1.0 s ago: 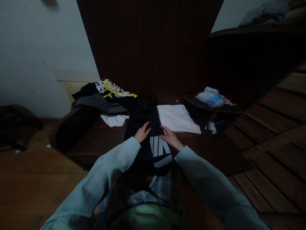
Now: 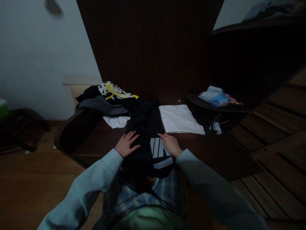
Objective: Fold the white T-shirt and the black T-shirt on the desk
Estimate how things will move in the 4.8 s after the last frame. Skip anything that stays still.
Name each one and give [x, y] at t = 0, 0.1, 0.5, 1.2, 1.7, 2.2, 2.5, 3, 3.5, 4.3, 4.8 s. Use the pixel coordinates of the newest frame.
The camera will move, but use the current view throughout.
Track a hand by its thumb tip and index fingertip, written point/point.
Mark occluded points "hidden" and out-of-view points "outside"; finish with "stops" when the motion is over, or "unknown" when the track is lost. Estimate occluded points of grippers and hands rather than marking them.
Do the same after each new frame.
left hand: [139, 145]/[139, 135] [138, 146]/[138, 135] [136, 146]/[137, 135] [127, 139]/[126, 141] [126, 139]/[127, 140] [127, 147]/[127, 148] [126, 146]/[126, 148] [123, 146]/[122, 149] [129, 129]/[127, 129] [129, 131]/[126, 131] [126, 129]/[126, 131]
right hand: [162, 138]/[158, 134] [162, 138]/[157, 134] [162, 138]/[157, 134] [162, 138]/[158, 134] [162, 138]/[158, 134] [156, 132]/[155, 130] [145, 130]/[144, 131] [145, 131]/[143, 130] [145, 132]/[142, 130] [144, 134]/[140, 130] [142, 136]/[139, 129]

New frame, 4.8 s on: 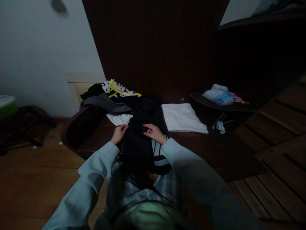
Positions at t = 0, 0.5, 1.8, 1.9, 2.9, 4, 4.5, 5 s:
left hand: [129, 127]/[129, 128] [128, 149]/[122, 148] [121, 148]/[121, 151] [121, 148]/[120, 151] [124, 147]/[126, 146] [148, 152]/[148, 144] [151, 150]/[150, 148] [152, 143]/[152, 143]
right hand: [144, 134]/[141, 127] [143, 138]/[140, 126] [143, 135]/[140, 127] [144, 135]/[140, 128] [145, 134]/[139, 128] [149, 139]/[151, 142] [148, 137]/[150, 143] [166, 141]/[170, 146]

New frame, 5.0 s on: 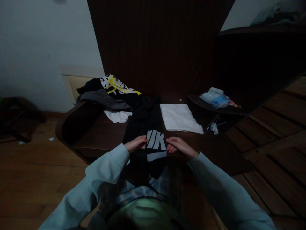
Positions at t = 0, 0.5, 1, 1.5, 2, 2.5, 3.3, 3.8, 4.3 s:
left hand: [152, 141]/[151, 141] [155, 139]/[160, 138] [150, 141]/[147, 140] [147, 150]/[149, 140] [146, 150]/[148, 140] [135, 152]/[138, 144] [155, 151]/[155, 139] [154, 155]/[156, 143] [155, 155]/[155, 141]
right hand: [165, 140]/[168, 144] [166, 139]/[166, 140] [163, 147]/[165, 143] [158, 151]/[155, 139] [153, 158]/[151, 140] [154, 157]/[152, 141] [153, 126]/[152, 124] [144, 114]/[145, 115] [150, 115]/[154, 117]

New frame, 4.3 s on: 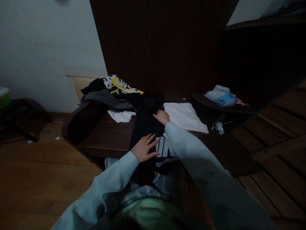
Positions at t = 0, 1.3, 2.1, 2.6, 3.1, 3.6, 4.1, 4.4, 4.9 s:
black T-shirt with grey Nike logo: [152, 135] [154, 130] [153, 130] [151, 124] stops
left hand: [158, 155]/[159, 141] [154, 127]/[153, 120] [143, 136]/[143, 131] [140, 132]/[140, 129] [138, 150]/[142, 138] [141, 153]/[144, 141] [136, 149]/[145, 141] [131, 149]/[144, 141] [139, 144]/[142, 141]
right hand: [153, 115]/[157, 116] [158, 135]/[155, 128] [162, 140]/[158, 131] [160, 132]/[158, 125] [163, 149]/[159, 142] [165, 144]/[158, 140] [165, 147]/[158, 141] [165, 147]/[157, 141] unknown

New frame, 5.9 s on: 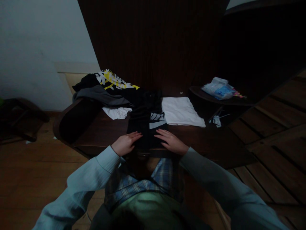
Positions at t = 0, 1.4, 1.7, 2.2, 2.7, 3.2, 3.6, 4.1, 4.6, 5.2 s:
black T-shirt with grey Nike logo: [147, 123] [148, 124] [148, 124] [148, 124] [147, 124] [147, 124] [148, 125] [149, 130] stops
left hand: [131, 145]/[143, 136] [136, 146]/[142, 137] [142, 149]/[149, 140] [143, 147]/[147, 138] [145, 149]/[149, 140] [144, 150]/[149, 140] [145, 152]/[150, 140] [147, 160]/[155, 152] [148, 166]/[157, 156] [148, 167]/[158, 158]
right hand: [162, 142]/[154, 136] [156, 149]/[150, 142] [157, 149]/[151, 142] [156, 149]/[150, 142] [155, 148]/[149, 142] [155, 148]/[150, 142] [153, 156]/[150, 142] [165, 163]/[156, 157] [147, 121]/[143, 119] [143, 113]/[141, 113]

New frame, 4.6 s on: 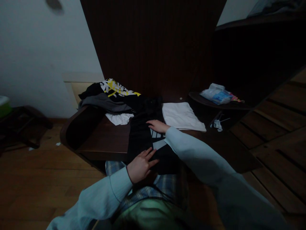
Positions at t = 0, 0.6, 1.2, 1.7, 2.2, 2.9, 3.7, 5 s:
black T-shirt with grey Nike logo: [151, 136] [150, 136] [150, 136] [150, 135] [150, 136] [150, 137] [150, 135] [151, 130]
left hand: [150, 171]/[159, 161] [150, 172]/[160, 163] [150, 172]/[160, 163] [151, 171]/[160, 163] [151, 170]/[160, 163] [150, 171]/[160, 162] [132, 168]/[138, 163] [135, 127]/[133, 123]
right hand: [149, 126]/[145, 124] [144, 119]/[142, 118] [150, 120]/[145, 121] [150, 116]/[148, 117] [144, 131]/[142, 126] [133, 135]/[131, 129] [176, 166]/[168, 161] [168, 129]/[169, 126]

